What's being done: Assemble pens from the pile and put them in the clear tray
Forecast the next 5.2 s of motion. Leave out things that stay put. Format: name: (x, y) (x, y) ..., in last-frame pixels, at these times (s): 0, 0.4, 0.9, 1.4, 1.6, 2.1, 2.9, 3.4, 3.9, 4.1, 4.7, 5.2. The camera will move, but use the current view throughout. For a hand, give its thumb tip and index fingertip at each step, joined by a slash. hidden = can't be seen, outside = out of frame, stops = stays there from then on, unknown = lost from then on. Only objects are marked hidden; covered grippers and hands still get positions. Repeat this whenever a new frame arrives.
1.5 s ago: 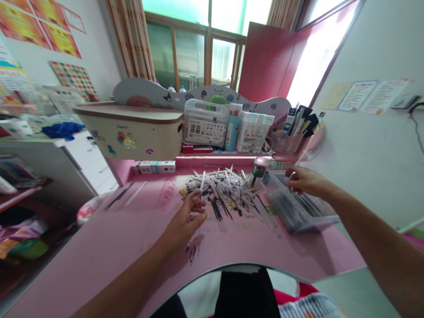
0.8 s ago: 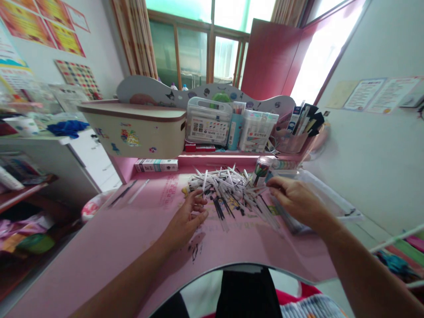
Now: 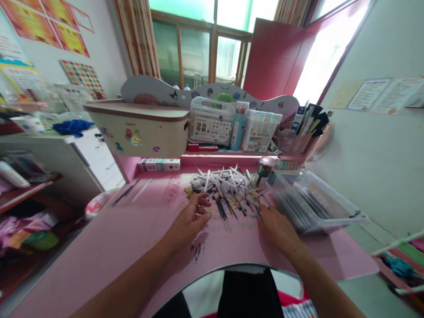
white pen barrel: (259, 210) (257, 210) (211, 217) (205, 210) (202, 208) (193, 201) (199, 196) (204, 206) (203, 204) (202, 201) (205, 202) (206, 203)
black ink refill: hidden hidden hidden (231, 209) (232, 210) (225, 225) (236, 229) (228, 229) hidden hidden hidden hidden
small pen tip: hidden hidden hidden hidden hidden hidden hidden hidden hidden (245, 210) (241, 210) (219, 203)
left hand: (212, 213)/(210, 198) (214, 215)/(213, 203) (214, 210)/(215, 212) unknown
right hand: (262, 218)/(259, 209) (260, 214)/(259, 206) (220, 222)/(219, 223) (237, 218)/(237, 218) (241, 218)/(240, 219) (243, 241)/(240, 245) (253, 251)/(257, 252) (246, 247)/(249, 248) (247, 203)/(243, 205) (249, 209)/(246, 211) (245, 213)/(243, 215) (225, 205)/(222, 205)

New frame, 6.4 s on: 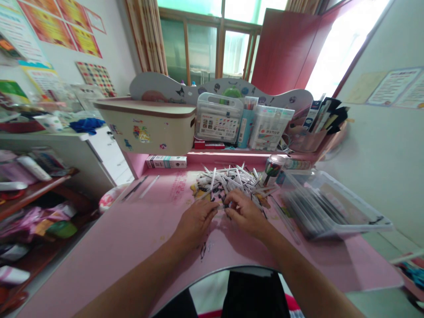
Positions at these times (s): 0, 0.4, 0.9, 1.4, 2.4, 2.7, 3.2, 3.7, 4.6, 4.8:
white pen barrel: (218, 205) (218, 205) (218, 205) (218, 206) (211, 210) (210, 209) (212, 209) (210, 196) stops
translucent pen cap: hidden hidden hidden hidden hidden (244, 204) (236, 196) (233, 198) stops
left hand: (214, 211)/(221, 208) (214, 210)/(219, 207) (215, 212)/(221, 209) (214, 213)/(221, 209) (212, 205)/(217, 203) (213, 207)/(218, 204) (210, 198)/(207, 198) (196, 192)/(198, 191) (204, 193)/(205, 193) (206, 194)/(206, 194)
right hand: (227, 209)/(225, 208) (227, 209)/(226, 210) (228, 207)/(228, 211) (226, 206)/(229, 214) (257, 200)/(254, 205) (250, 208)/(247, 208) (237, 203)/(236, 195) (232, 198)/(236, 196) stops

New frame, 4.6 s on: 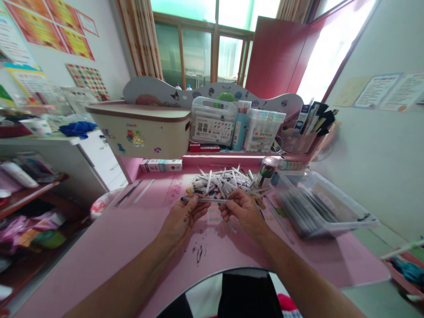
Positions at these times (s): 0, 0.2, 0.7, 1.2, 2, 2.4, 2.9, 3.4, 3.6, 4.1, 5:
white pen barrel: (207, 201) (207, 200) (227, 193) (318, 191) hidden hidden hidden hidden hidden hidden hidden
translucent pen cap: (227, 201) (227, 200) (244, 186) (322, 173) hidden hidden hidden hidden hidden hidden hidden
white pen barrel: hidden hidden hidden hidden hidden hidden (263, 217) (206, 207) (206, 207) (202, 205) (198, 204)
black ink refill: hidden hidden hidden hidden hidden hidden hidden (261, 210) (262, 212) (269, 214) (222, 232)
left hand: (200, 196)/(201, 196) (202, 197)/(202, 197) (212, 203)/(208, 193) (214, 207)/(209, 200) (212, 208)/(210, 202) (212, 208)/(210, 204) (218, 217)/(216, 211) (210, 206)/(208, 207) (210, 206)/(208, 207) (201, 202)/(204, 203) (197, 198)/(200, 200)
right hand: (224, 200)/(230, 201) (226, 199)/(230, 199) (248, 184)/(247, 183) (313, 166)/(324, 163) (299, 181)/(291, 178) (291, 232)/(280, 231) (270, 233)/(264, 226) (264, 219)/(261, 221) (270, 223)/(270, 227) (278, 233)/(278, 240) (245, 260)/(243, 263)

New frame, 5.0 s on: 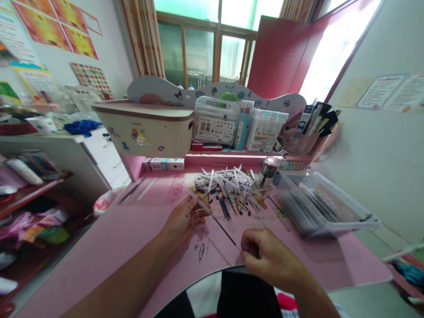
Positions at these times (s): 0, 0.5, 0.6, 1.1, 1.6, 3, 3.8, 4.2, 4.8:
black ink refill: (224, 230) (215, 218) hidden hidden hidden hidden hidden hidden hidden
small pen tip: hidden hidden hidden (249, 208) (232, 206) (218, 201) (218, 202) (219, 203) hidden
left hand: (200, 196)/(203, 199) (204, 197)/(205, 198) (201, 197)/(202, 197) (195, 196)/(197, 196) (202, 199)/(202, 195) (206, 202)/(203, 198) (208, 203)/(205, 200) (209, 204)/(206, 200) (202, 198)/(201, 196)
right hand: (247, 258)/(245, 261) (224, 225)/(224, 227) (225, 211)/(224, 212) (250, 212)/(248, 212) (236, 211)/(231, 208) (221, 195)/(219, 205) (220, 200)/(219, 204) (220, 202)/(220, 207) (264, 190)/(262, 195)

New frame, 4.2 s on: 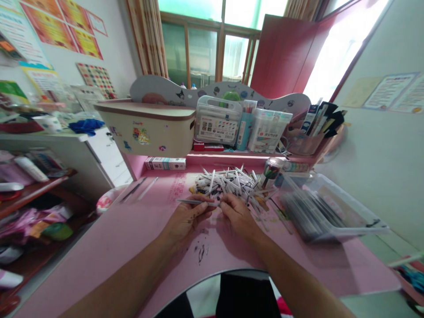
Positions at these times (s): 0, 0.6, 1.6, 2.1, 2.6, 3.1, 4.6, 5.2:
white pen barrel: (199, 202) (194, 203) (212, 209) (220, 211) (220, 215) (221, 212) hidden hidden
translucent pen cap: hidden (265, 191) (256, 197) (236, 202) (229, 210) (228, 209) hidden hidden
left hand: (210, 205)/(206, 201) (203, 199)/(202, 197) (218, 212)/(218, 212) (223, 216)/(224, 219) (219, 219)/(224, 223) (218, 217)/(222, 220) (214, 217)/(217, 198) (215, 217)/(219, 206)
right hand: (221, 203)/(221, 208) (267, 191)/(264, 196) (258, 204)/(254, 200) (239, 202)/(236, 202) (230, 207)/(231, 211) (229, 206)/(231, 207) (277, 199)/(277, 202) (267, 217)/(267, 220)

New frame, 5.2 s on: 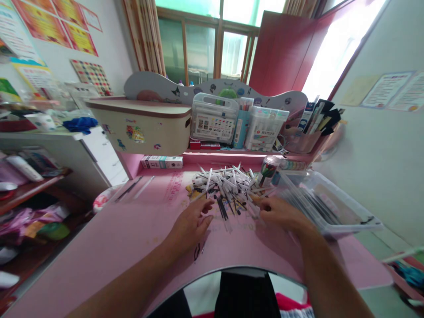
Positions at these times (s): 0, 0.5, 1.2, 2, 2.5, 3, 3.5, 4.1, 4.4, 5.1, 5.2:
white pen barrel: (255, 203) (206, 211) (198, 204) (198, 203) (192, 201) (199, 200) (204, 205) stops
small pen tip: hidden hidden hidden hidden (241, 207) (231, 208) (223, 210) (227, 209) stops
left hand: (210, 216)/(215, 204) (216, 209)/(217, 214) (203, 201)/(203, 202) (197, 200)/(200, 202) (192, 197)/(194, 197) (200, 200)/(199, 198) (208, 203)/(205, 200) (211, 207)/(207, 202) (210, 207)/(208, 203) (211, 209)/(212, 204) (212, 210)/(212, 204)
right hand: (263, 215)/(263, 218) (231, 223)/(231, 227) unknown

